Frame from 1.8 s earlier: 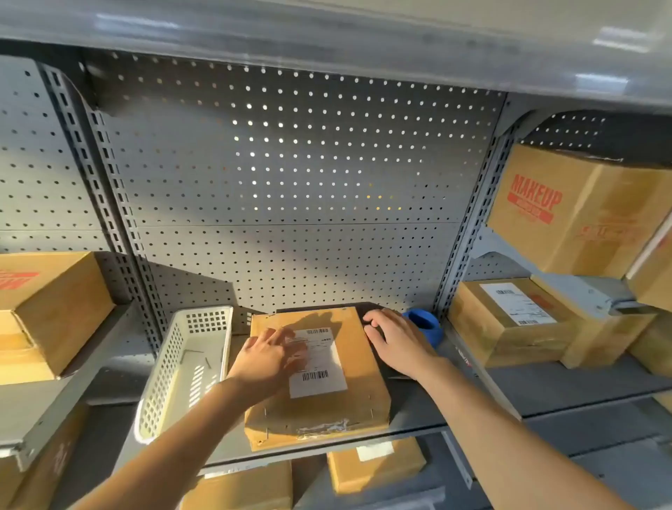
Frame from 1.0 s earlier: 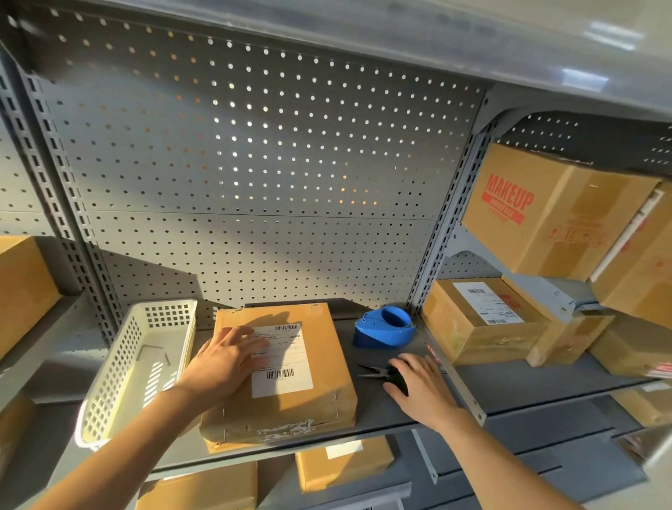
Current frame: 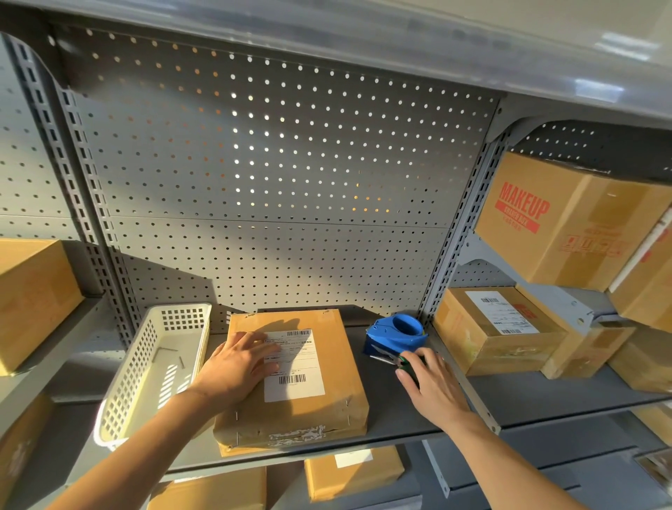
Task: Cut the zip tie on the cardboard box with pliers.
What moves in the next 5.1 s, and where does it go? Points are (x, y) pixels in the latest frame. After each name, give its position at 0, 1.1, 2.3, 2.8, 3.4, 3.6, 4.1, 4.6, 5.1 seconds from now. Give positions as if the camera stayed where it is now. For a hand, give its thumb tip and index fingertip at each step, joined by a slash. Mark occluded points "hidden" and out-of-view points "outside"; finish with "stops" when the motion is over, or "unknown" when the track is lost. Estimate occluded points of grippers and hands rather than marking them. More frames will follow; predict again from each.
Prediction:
green-handled pliers: (397, 361) (313, 306) (277, 315) (278, 317) (277, 316) (277, 317) (277, 315) (282, 310) (281, 310)
left hand: (276, 363)/(279, 342) (252, 357)/(253, 341) stops
right hand: (400, 372)/(405, 360) (314, 311)/(319, 299) (276, 319)/(286, 308) (277, 319)/(284, 307) (275, 320)/(285, 312) (276, 320)/(285, 311) (276, 320)/(285, 310) (280, 317)/(290, 307) (278, 314)/(289, 310)

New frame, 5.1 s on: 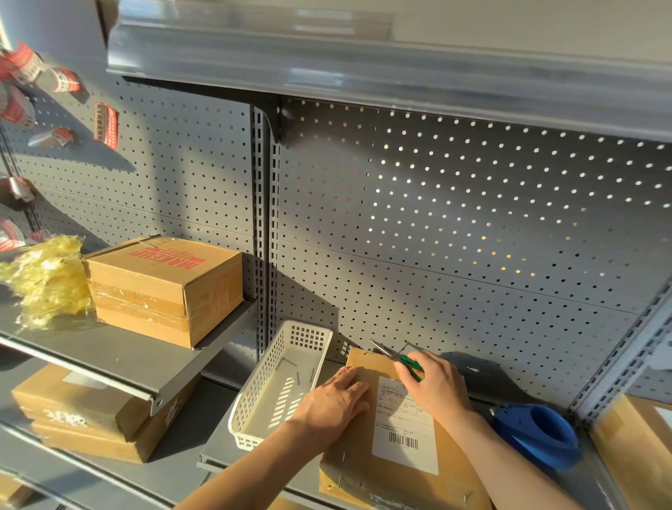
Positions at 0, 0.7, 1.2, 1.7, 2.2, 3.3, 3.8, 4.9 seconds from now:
green-handled pliers: (401, 359) (407, 352) (383, 335) (356, 328) (341, 336) (341, 334) (362, 331) (451, 363)
thin metal pin: (371, 345) (372, 336) (354, 320) (324, 318) (307, 333) hidden hidden hidden
left hand: (367, 399)/(366, 382) (362, 411)/(362, 399) (362, 411)/(364, 393) (362, 411)/(364, 392) (362, 413)/(361, 396) (362, 414)/(360, 402) (363, 414)/(364, 400) (387, 404)/(382, 384)
right hand: (397, 362)/(407, 360) (401, 352)/(409, 359) (385, 344)/(393, 358) (357, 340)/(363, 345) (341, 343)/(346, 336) (342, 339)/(348, 329) (365, 340)/(370, 329) (452, 372)/(458, 353)

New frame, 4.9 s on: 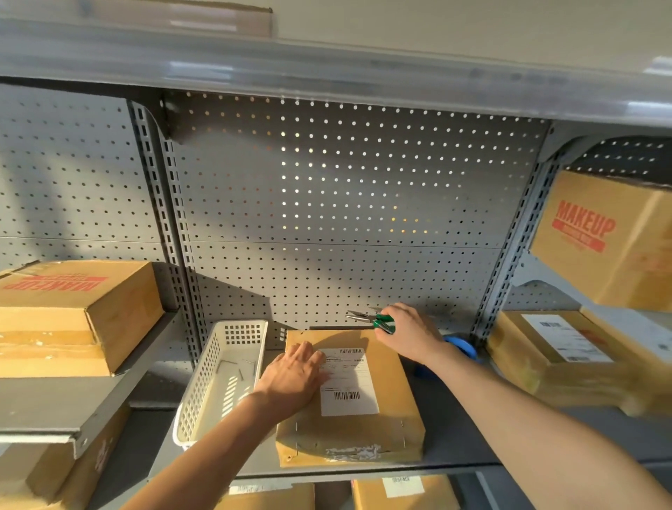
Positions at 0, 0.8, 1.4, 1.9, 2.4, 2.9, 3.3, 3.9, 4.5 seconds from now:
green-handled pliers: (377, 321) (407, 339) (403, 340) (401, 340) (401, 340) (402, 340) (404, 341) (410, 338) (402, 327)
thin metal pin: (362, 334) (362, 334) (362, 334) (379, 334) (376, 333) (375, 332) (377, 332) (382, 330) (376, 312)
right hand: (379, 327)/(381, 311) (407, 345)/(414, 336) (403, 347)/(411, 339) (404, 348)/(412, 341) (404, 347)/(411, 336) (408, 349)/(414, 339) (409, 348)/(415, 338) (414, 348)/(421, 338) (402, 337)/(410, 341)

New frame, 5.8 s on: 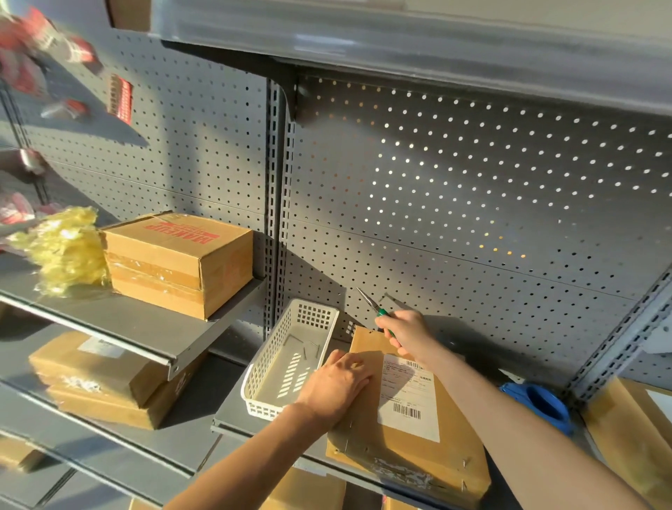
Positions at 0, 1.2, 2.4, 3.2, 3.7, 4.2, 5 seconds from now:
green-handled pliers: (379, 310) (345, 317) (399, 324) (426, 361) (425, 382) (405, 417) (390, 426)
thin metal pin: (355, 294) (318, 314) hidden hidden hidden hidden hidden
right hand: (376, 322)/(380, 332) (343, 327)/(352, 330) (397, 335)/(403, 340) (427, 371)/(427, 362) (427, 394)/(429, 371) (407, 428)/(407, 406) (394, 434)/(398, 426)

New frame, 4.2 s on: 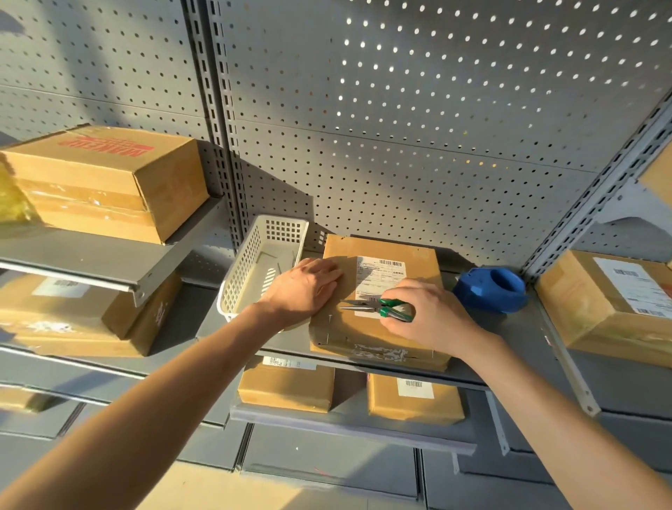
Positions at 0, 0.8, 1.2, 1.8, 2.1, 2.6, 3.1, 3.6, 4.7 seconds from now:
green-handled pliers: (380, 307) (367, 316) (368, 316) (370, 306) (373, 301) (377, 288) (398, 264) (398, 249) (346, 210)
thin metal pin: (329, 321) (329, 321) (328, 324) (331, 310) (334, 302) (339, 284) (366, 244) (369, 226) (314, 201)
right hand: (383, 315)/(382, 298) (371, 322)/(374, 316) (373, 326)/(380, 322) (374, 320)/(379, 319) (375, 313)/(381, 315) (378, 300)/(381, 306) (393, 278)/(396, 290) (390, 262)/(398, 278) (344, 219)/(350, 229)

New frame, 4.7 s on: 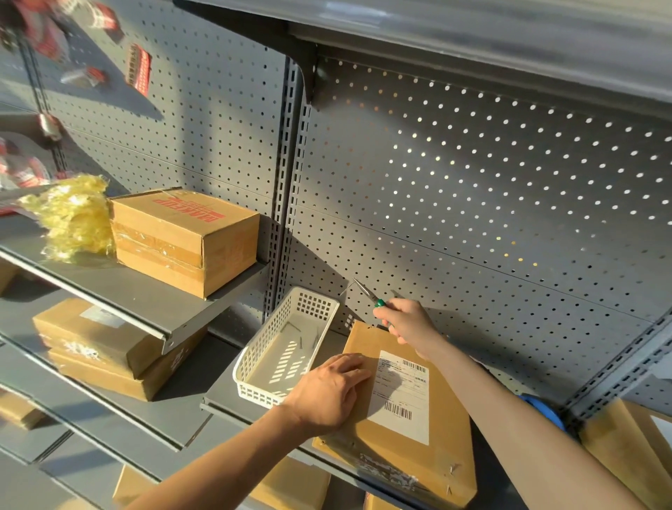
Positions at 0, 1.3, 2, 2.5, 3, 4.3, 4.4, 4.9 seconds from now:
green-handled pliers: (378, 302) (342, 307) (370, 311) (415, 330) (447, 365) (500, 491) (499, 495) (496, 499)
thin metal pin: (349, 287) (312, 306) hidden hidden hidden hidden hidden hidden
left hand: (355, 381)/(371, 368) (357, 384)/(369, 367) (356, 385)/(369, 368) (357, 385)/(371, 367) (358, 387)/(370, 369) (371, 386)/(368, 373) stops
right hand: (374, 311)/(378, 321) (341, 320)/(349, 311) (374, 321)/(378, 314) (411, 343)/(415, 335) (449, 378)/(454, 368) outside/(503, 495) outside/(503, 499) outside/(501, 507)

